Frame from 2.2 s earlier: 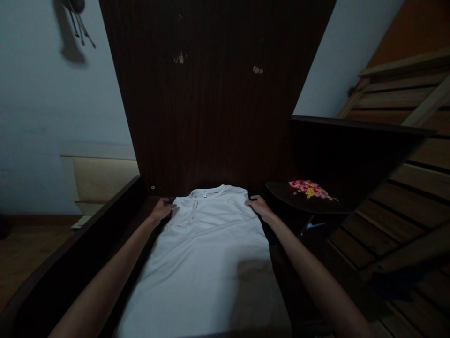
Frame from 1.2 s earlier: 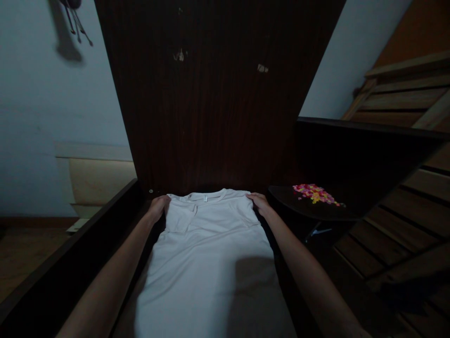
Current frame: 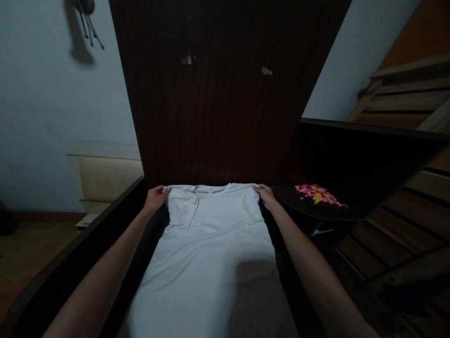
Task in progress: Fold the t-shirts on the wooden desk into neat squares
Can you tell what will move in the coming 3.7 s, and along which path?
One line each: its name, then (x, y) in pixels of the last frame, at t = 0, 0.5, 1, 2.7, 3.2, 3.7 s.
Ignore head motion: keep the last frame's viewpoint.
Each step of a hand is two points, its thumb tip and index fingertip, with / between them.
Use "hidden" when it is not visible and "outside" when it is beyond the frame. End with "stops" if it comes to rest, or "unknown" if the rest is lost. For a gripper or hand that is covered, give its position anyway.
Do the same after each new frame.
left hand: (173, 187)/(169, 192) (175, 174)/(173, 178) (182, 180)/(176, 181) (182, 189)/(174, 193) stops
right hand: (249, 186)/(254, 189) (252, 183)/(255, 186) (250, 189)/(253, 192) (253, 194)/(254, 193) (237, 211)/(240, 208) (239, 207)/(238, 210)

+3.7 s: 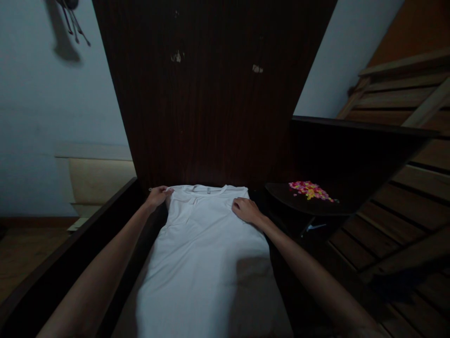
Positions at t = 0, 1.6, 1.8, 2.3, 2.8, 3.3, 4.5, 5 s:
white t-shirt: (210, 254) (210, 253) (210, 254) (211, 256) (209, 265) (210, 269) (209, 279) (208, 280)
left hand: (177, 190)/(171, 193) (177, 187)/(169, 191) (176, 187)/(169, 192) (181, 185)/(176, 187) (211, 187)/(208, 190) (210, 190)/(210, 185) (230, 229)/(216, 231) (206, 238)/(194, 222)
right hand: (234, 206)/(233, 209) (243, 190)/(246, 191) (241, 190)/(244, 191) (240, 182)/(243, 184) (208, 189)/(212, 190) (210, 191)/(210, 191) (211, 186)/(213, 188) (213, 185)/(215, 188)

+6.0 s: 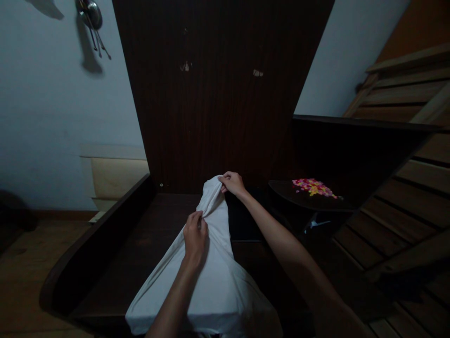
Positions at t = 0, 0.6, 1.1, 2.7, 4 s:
white t-shirt: (210, 263) (203, 257) (198, 249) (204, 228) (209, 220)
left hand: (202, 220)/(204, 213) (189, 216)/(196, 215) (183, 218)/(188, 220) (177, 218)/(175, 219) unknown
right hand: (218, 178)/(220, 181) (224, 172)/(228, 176) (235, 159)/(236, 163) (260, 192)/(258, 197) (271, 183)/(272, 187)

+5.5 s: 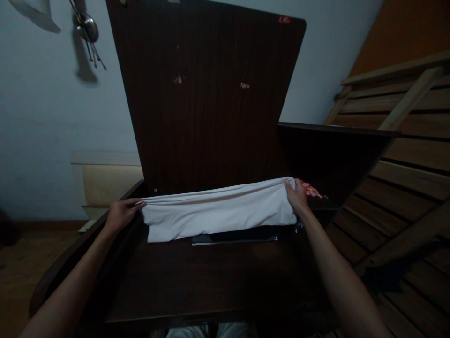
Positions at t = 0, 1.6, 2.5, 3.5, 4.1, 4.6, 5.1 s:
left hand: (147, 203)/(145, 203) (155, 217)/(154, 218) (146, 212)/(150, 210) (157, 232)/(157, 232) (165, 218)/(164, 215) (165, 219)/(167, 216) (164, 217)/(168, 216)

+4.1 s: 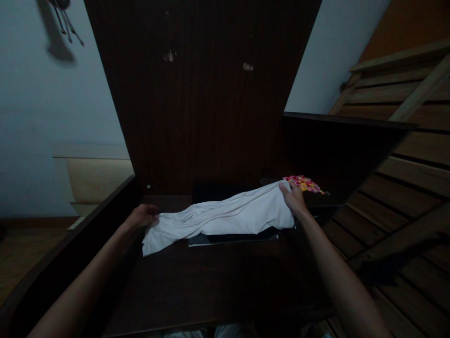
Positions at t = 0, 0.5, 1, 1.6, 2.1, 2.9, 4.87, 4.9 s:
white t-shirt: (219, 217) (220, 217) (219, 217) (219, 217) (219, 217) (219, 217) (208, 226) (209, 226)
left hand: (159, 217)/(158, 214) (159, 218)/(161, 215) (157, 216)/(163, 215) (157, 211)/(157, 212) (151, 215)/(155, 211) (153, 213)/(150, 210) (148, 211)/(147, 205) (148, 212)/(147, 204)
right hand: (279, 183)/(280, 187) (278, 183)/(280, 187) (278, 183)/(280, 187) (278, 183)/(281, 187) (278, 183)/(281, 187) (278, 183)/(280, 186) (265, 196)/(267, 199) (265, 196)/(267, 199)

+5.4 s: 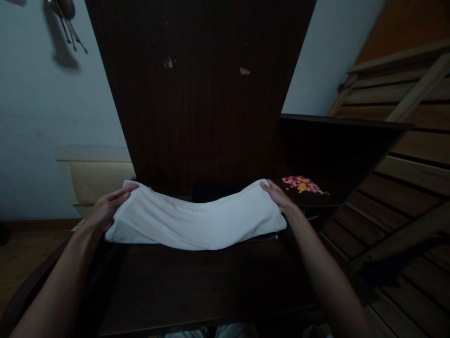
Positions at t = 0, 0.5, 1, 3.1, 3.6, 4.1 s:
white t-shirt: (200, 225) (202, 214) (203, 214) (193, 211) (194, 214) (194, 214)
left hand: (135, 195)/(136, 188) (149, 214)/(146, 211) (148, 224)/(152, 216) (113, 202)/(126, 185) unknown
right hand: (260, 183)/(260, 186) (250, 186)/(251, 187) (251, 196)/(250, 191) (234, 203)/(234, 195) (237, 203)/(241, 194) (237, 204)/(241, 195)

